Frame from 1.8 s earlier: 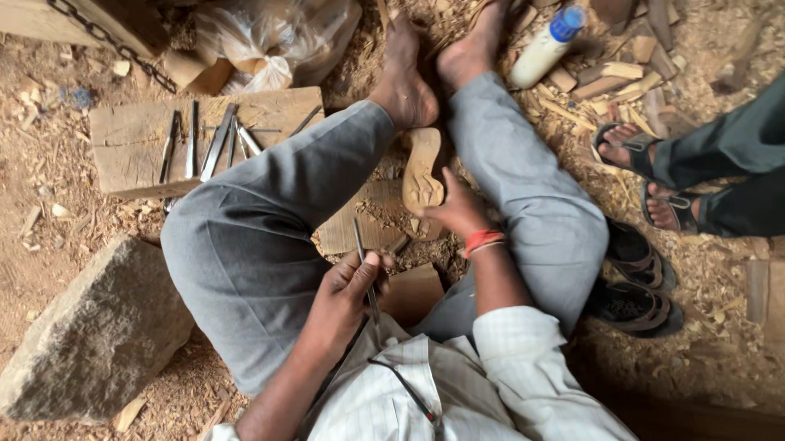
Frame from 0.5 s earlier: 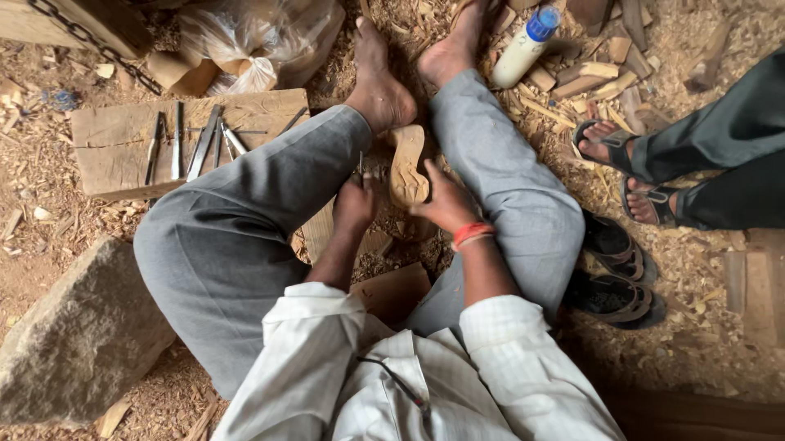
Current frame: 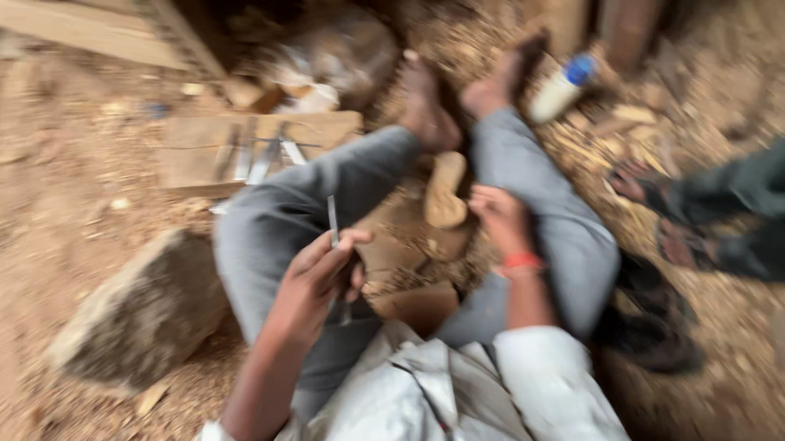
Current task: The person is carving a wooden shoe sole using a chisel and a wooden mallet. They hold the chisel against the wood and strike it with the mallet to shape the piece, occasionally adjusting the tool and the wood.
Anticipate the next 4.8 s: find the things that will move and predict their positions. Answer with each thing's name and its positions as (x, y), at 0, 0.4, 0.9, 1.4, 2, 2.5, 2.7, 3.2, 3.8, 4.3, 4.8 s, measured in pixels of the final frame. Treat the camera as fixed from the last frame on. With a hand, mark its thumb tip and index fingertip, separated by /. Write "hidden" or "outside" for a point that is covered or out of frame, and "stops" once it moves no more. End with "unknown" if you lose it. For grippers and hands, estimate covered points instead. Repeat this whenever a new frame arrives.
dark wooden mallet stick: hidden hidden hidden hidden hidden (603, 296) (656, 301) (599, 180) (520, 269) (513, 275) (511, 272)
long dark metal chisel: (336, 251) (234, 203) (237, 170) (233, 173) (197, 172) (197, 172) (197, 172) (197, 172) hidden hidden hidden
thin narrow metal chisel: (347, 178) (347, 178) (347, 178) (347, 178) (279, 148) (218, 121) (192, 110) (324, 181) (457, 253) (459, 249) (462, 246)
left hand: (341, 237)/(364, 237) (226, 221)/(240, 218) (224, 175)/(219, 172) (219, 167)/(216, 161) (428, 82)/(433, 86) (438, 66)/(447, 90) (443, 98)/(434, 91) (464, 152)/(463, 126) (447, 259)/(461, 255) (447, 250)/(465, 246) (449, 250)/(470, 240)
right hand: (481, 202)/(480, 188) (531, 62)/(546, 86) (545, 37)/(555, 54) (554, 59)/(556, 59) (491, 73)/(517, 64) (579, 293)/(576, 294) (615, 323)/(618, 326) (581, 202)/(603, 183) (528, 250)/(528, 241) (530, 253)/(530, 243) (530, 256)/(533, 246)

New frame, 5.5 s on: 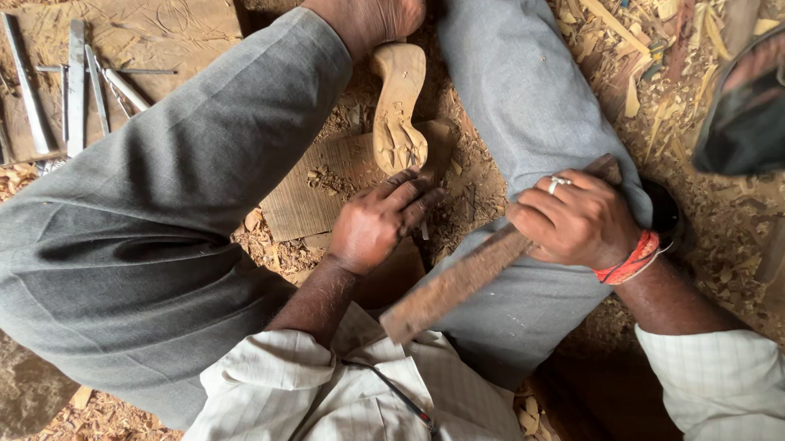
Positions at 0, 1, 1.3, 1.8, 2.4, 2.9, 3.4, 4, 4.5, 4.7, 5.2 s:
dark wooden mallet stick: (500, 249) (495, 259) (495, 262) (486, 253) (487, 249) (485, 246) (492, 251) (497, 249) (495, 243) (494, 216) (629, 76)
thin narrow metal chisel: (421, 213) (424, 212) (428, 210) (425, 216) (426, 216) (425, 215) (425, 219) (428, 216) (430, 212) (414, 191) (213, 208)
left hand: (409, 211)/(440, 187) (411, 209)/(442, 191) (404, 208)/(428, 198) (404, 206)/(425, 196) (413, 203)/(440, 195) (406, 210)/(430, 201) (405, 211)/(432, 199) (409, 206)/(441, 190) (412, 206)/(443, 184) (413, 192)/(417, 155) (233, 236)/(285, 200)
right hand: (517, 222)/(518, 208) (513, 218)/(507, 207) (513, 224)/(508, 204) (512, 215)/(515, 203) (512, 217)/(507, 208) (517, 210)/(520, 203) (515, 212)/(529, 212) (517, 218)/(518, 213) (510, 215)/(527, 207) (519, 187)/(542, 193) (580, 127)/(626, 127)

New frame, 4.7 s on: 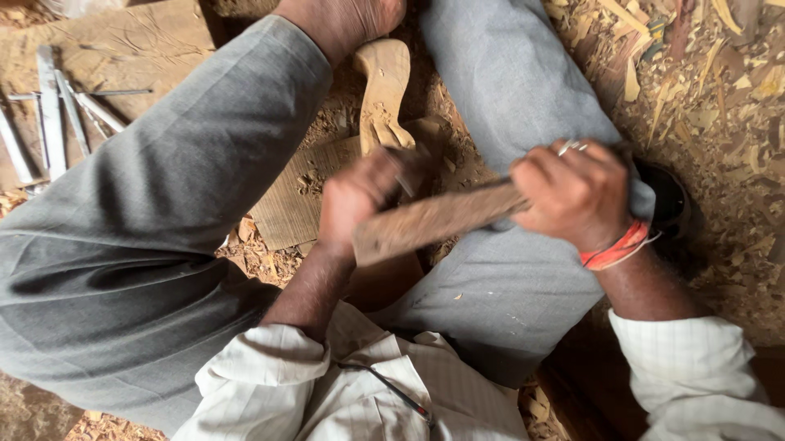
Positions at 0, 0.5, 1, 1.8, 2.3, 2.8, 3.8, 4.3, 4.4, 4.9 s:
dark wooden mallet stick: (488, 205) (620, 47) (592, 85) (774, 158) outside (655, 130) (556, 183) (584, 273) (606, 284) (515, 171)
thin narrow metal chisel: (405, 184) (179, 213) hidden hidden hidden hidden hidden hidden hidden hidden
wide flat metal chisel: (51, 111) (51, 111) (51, 111) (51, 111) (51, 111) (51, 111) (78, 79) outside outside outside
left hand: (404, 185)/(406, 146) (200, 240)/(256, 201) outside (120, 307)/(137, 285) (161, 279)/(160, 260) outside/(16, 224) (64, 120)/(63, 127) outside outside outside
right hand: (513, 173)/(536, 177) (571, 106)/(622, 101) (563, 134)/(644, 110) (686, 192)/(746, 207) (717, 310)/outside (605, 186)/(612, 170) (523, 231)/(536, 219) (539, 311)/(542, 291) (551, 322)/(550, 299) (486, 200)/(499, 171)

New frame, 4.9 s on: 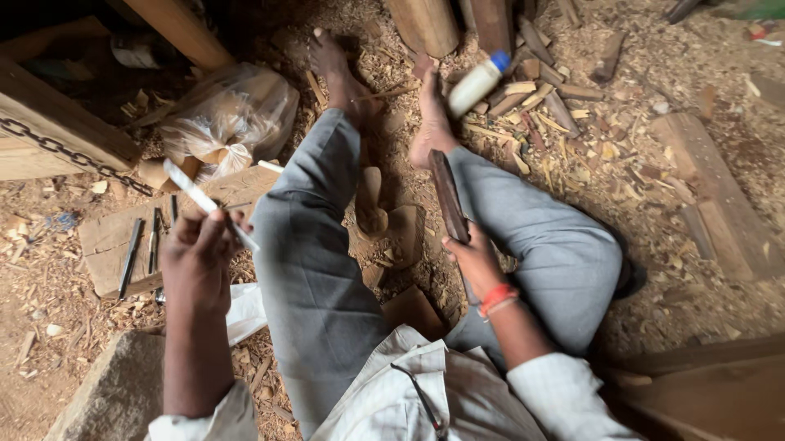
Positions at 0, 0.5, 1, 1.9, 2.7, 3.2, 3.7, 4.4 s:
carved wooden piece: (370, 203) (370, 203) (370, 203) (370, 203) (370, 203) (361, 200) (392, 152) (330, 216)
dark wooden mallet stick: (454, 218) (422, 235) (436, 245) (436, 245) (436, 245) (436, 245) (436, 245) hidden
white bottle with blue cap: (477, 85) (477, 85) (505, 93) (527, 77) (486, 86) stops
wide flat metal chisel: (211, 206) (240, 210) (204, 227) (265, 213) (211, 257) (198, 261) (140, 382) outside
left hand: (215, 211)/(217, 211) (297, 18)/(292, 37) outside/(314, 16) (250, 234)/(243, 229) (215, 262)/(224, 256) (203, 271)/(211, 262) (141, 370)/(149, 352) outside
right hand: (444, 239)/(449, 226) (416, 230)/(428, 233) (504, 85)/(510, 99) (512, 93)/(562, 80) (502, 147)/(517, 136) (363, 229)/(374, 200) (420, 181)/(407, 176) (394, 235)/(381, 210)

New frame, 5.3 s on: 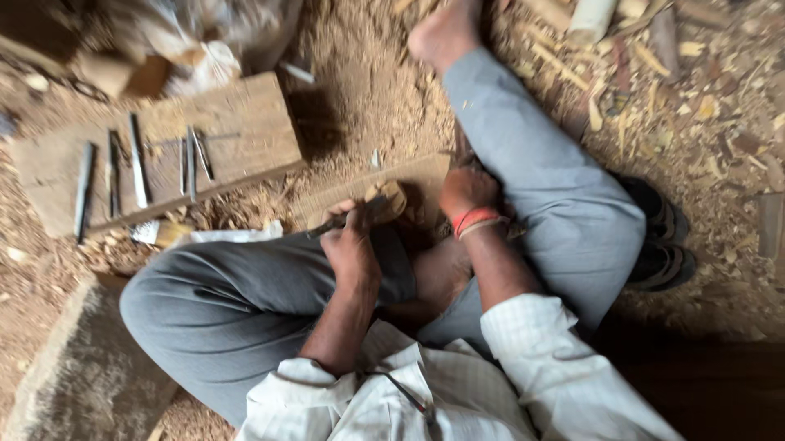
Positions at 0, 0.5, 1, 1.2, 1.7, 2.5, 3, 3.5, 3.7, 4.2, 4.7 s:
carved wooden piece: (385, 202) (382, 208) (381, 203) hidden hidden hidden hidden (397, 223) (400, 204) (387, 173) hidden
dark wooden mallet stick: (462, 153) (447, 150) (427, 116) (312, 194) (393, 186) hidden hidden (536, 214) (537, 197) (510, 166) (397, 127)
wide flat metal chisel: (347, 217) (349, 214) (350, 209) (343, 215) hidden hidden hidden hidden (346, 211) (358, 182) hidden
left hand: (356, 205)/(349, 207) (356, 202)/(356, 203) (357, 200)/(359, 195) (360, 199)/(362, 197) (366, 206)/(357, 199) (299, 198)/(299, 208) (326, 218)/(324, 228) (376, 226)/(369, 227) (330, 195)/(353, 210) (359, 174)/(361, 167) (374, 185)/(360, 177)
right hand: (455, 183)/(465, 171) (443, 162)/(462, 134) (419, 152)/(442, 108) (368, 204)/(334, 174) (386, 201)/(338, 199) (445, 195)/(421, 177) (514, 205)/(510, 167) (521, 220)/(520, 208) (523, 205)/(523, 196) (494, 172)/(495, 160) (385, 136)/(339, 133)

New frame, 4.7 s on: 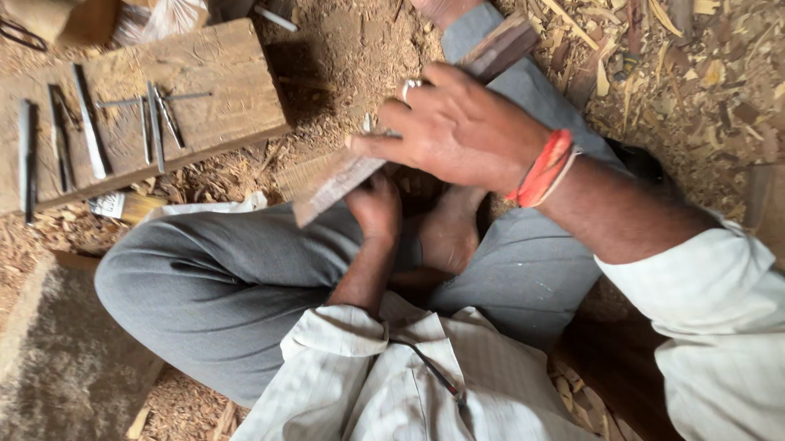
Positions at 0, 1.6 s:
left hand: (375, 163)/(359, 152) (358, 140)/(357, 145)
right hand: (400, 137)/(345, 135) (467, 157)/(448, 106)

